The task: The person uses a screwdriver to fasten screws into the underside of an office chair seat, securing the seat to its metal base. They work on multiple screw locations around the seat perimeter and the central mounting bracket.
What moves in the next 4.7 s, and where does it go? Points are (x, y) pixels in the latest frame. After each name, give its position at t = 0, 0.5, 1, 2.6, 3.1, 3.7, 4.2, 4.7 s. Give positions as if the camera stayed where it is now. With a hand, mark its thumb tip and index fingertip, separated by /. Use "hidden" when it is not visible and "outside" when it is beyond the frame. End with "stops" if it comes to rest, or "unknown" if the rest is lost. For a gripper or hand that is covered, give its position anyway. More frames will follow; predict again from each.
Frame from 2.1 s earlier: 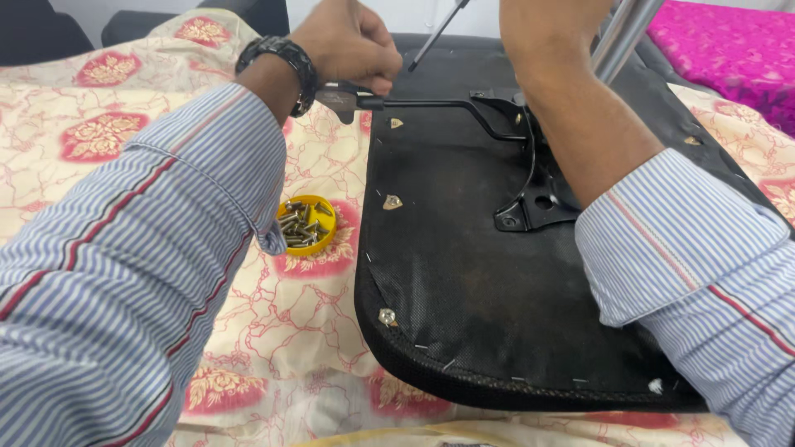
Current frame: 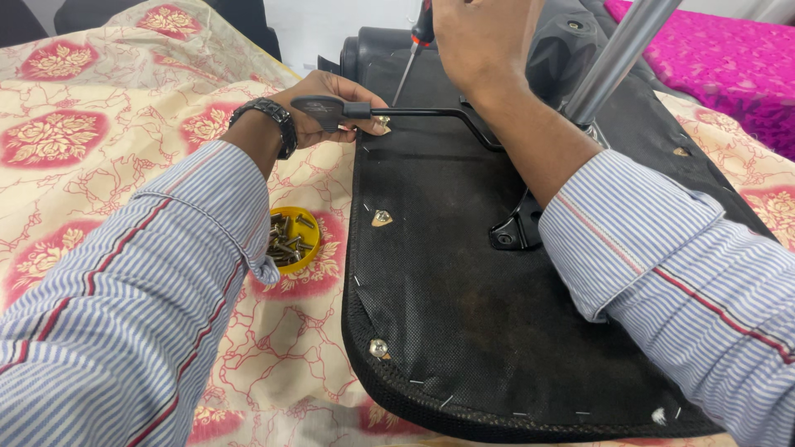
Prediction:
red and black screwdriver: hidden hidden (383, 29) hidden hidden (399, 26) outside outside
left hand: (381, 126)/(384, 110) (379, 125)/(381, 111) (380, 124)/(382, 111) (387, 152)/(369, 139) (440, 157)/(385, 125) (443, 161)/(385, 122) (447, 159)/(390, 120) (441, 162)/(396, 130)

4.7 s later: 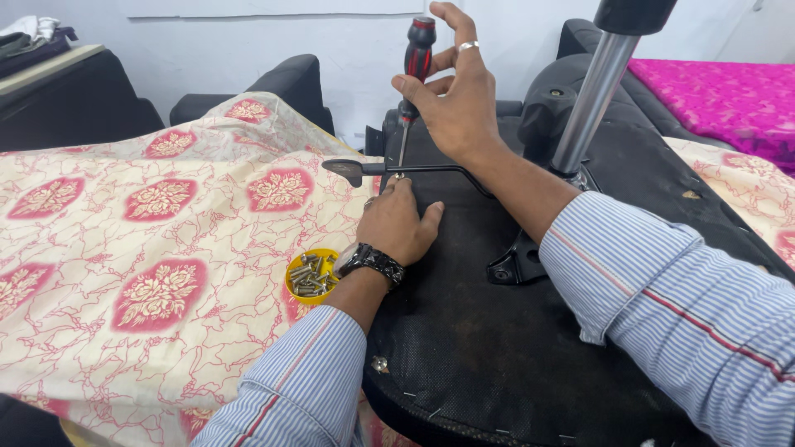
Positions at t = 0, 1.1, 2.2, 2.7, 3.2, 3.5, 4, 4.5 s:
red and black screwdriver: (412, 87) (414, 92) (400, 95) stops
right hand: (400, 84)/(441, 7) (405, 88)/(431, 15) (382, 100)/(403, 23) (382, 102)/(405, 23) (389, 87)/(411, 19) (388, 86)/(411, 22) (380, 94)/(389, 20) (381, 91)/(392, 21)

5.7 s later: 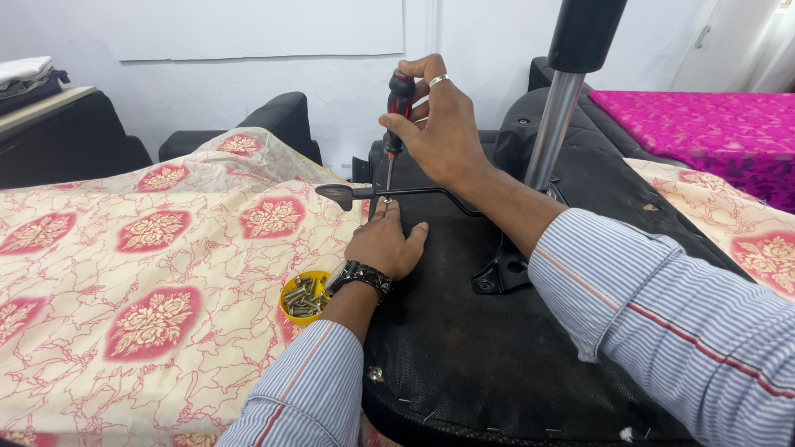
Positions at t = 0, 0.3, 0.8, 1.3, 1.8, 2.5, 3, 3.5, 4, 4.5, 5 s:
red and black screwdriver: (396, 124) (396, 125) (387, 125) (391, 125) (383, 124) stops
left hand: (422, 226)/(388, 201) (422, 226)/(388, 201) (417, 224)/(389, 212) (405, 225)/(390, 224) (406, 225)/(389, 209) stops
right hand: (389, 118)/(407, 69) (389, 109)/(404, 63) (379, 117)/(392, 68) (381, 118)/(397, 66) (372, 129)/(385, 64) (367, 131)/(376, 63) (361, 140)/(372, 70) (364, 131)/(372, 62) (368, 129)/(370, 57) (370, 128)/(372, 59) (368, 134)/(371, 65)

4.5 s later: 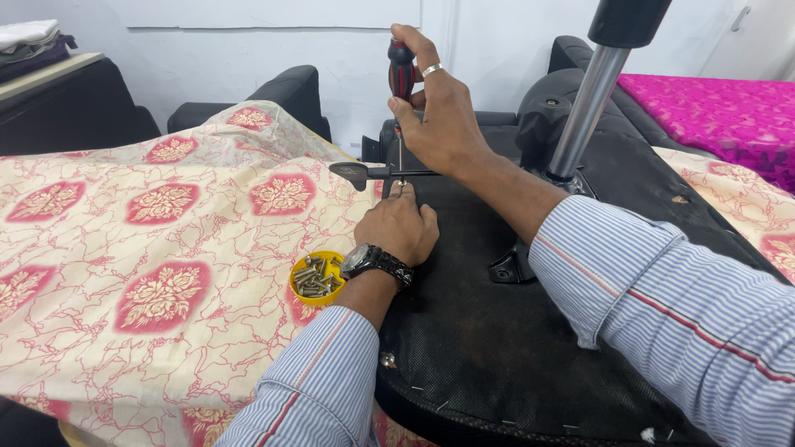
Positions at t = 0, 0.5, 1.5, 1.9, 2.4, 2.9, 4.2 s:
left hand: (423, 208)/(402, 188) (423, 207)/(402, 187) (423, 208)/(402, 219) stops
right hand: (391, 103)/(398, 25) (388, 110)/(396, 32) (390, 105)/(408, 36) (393, 100)/(410, 32) (396, 96)/(410, 32) (400, 96)/(417, 28) (391, 92)/(406, 33)

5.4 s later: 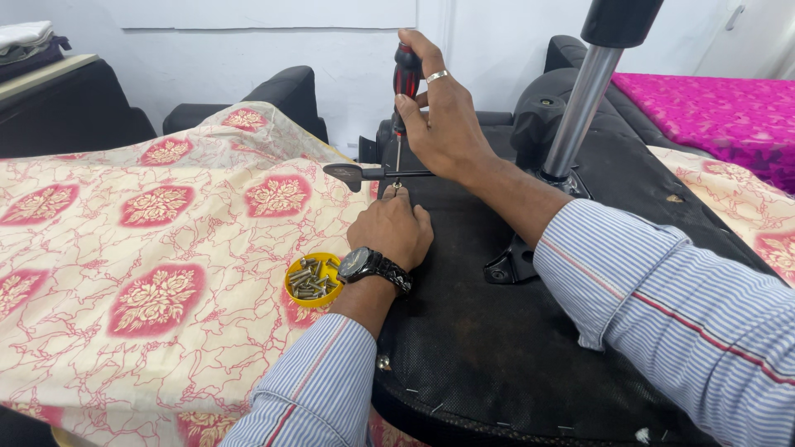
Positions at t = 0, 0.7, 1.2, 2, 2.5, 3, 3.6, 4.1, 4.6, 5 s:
right hand: (398, 98)/(404, 28) (399, 93)/(409, 29) (405, 88)/(418, 30) (406, 87)/(413, 33) (406, 89)/(420, 38) (405, 93)/(420, 38) (392, 100)/(414, 45) (402, 98)/(418, 43) (405, 99)/(415, 44) (399, 102)/(412, 46)

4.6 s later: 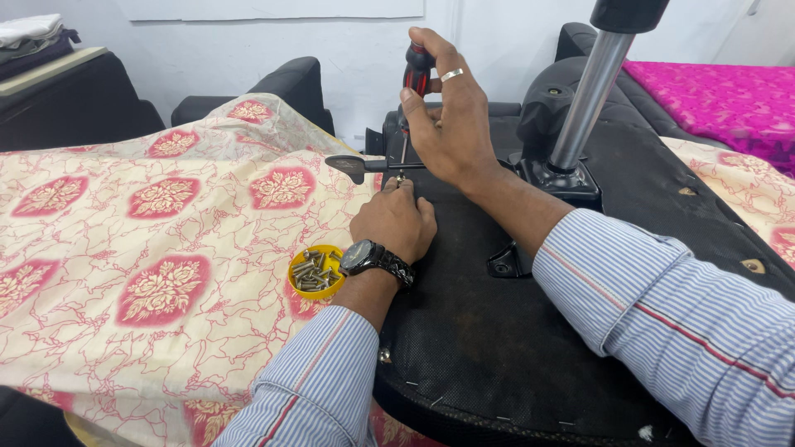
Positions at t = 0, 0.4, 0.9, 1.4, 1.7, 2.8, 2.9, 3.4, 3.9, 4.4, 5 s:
red and black screwdriver: (411, 99) (408, 100) (411, 96) (409, 100) (411, 103) (392, 104) stops
right hand: (406, 90)/(417, 31) (400, 93)/(413, 34) (409, 89)/(419, 30) (406, 90)/(414, 36) (396, 97)/(417, 40) (378, 95)/(377, 38) (376, 99)/(378, 43) (382, 92)/(393, 37) (380, 85)/(381, 32) (385, 84)/(392, 33) (383, 89)/(395, 39)

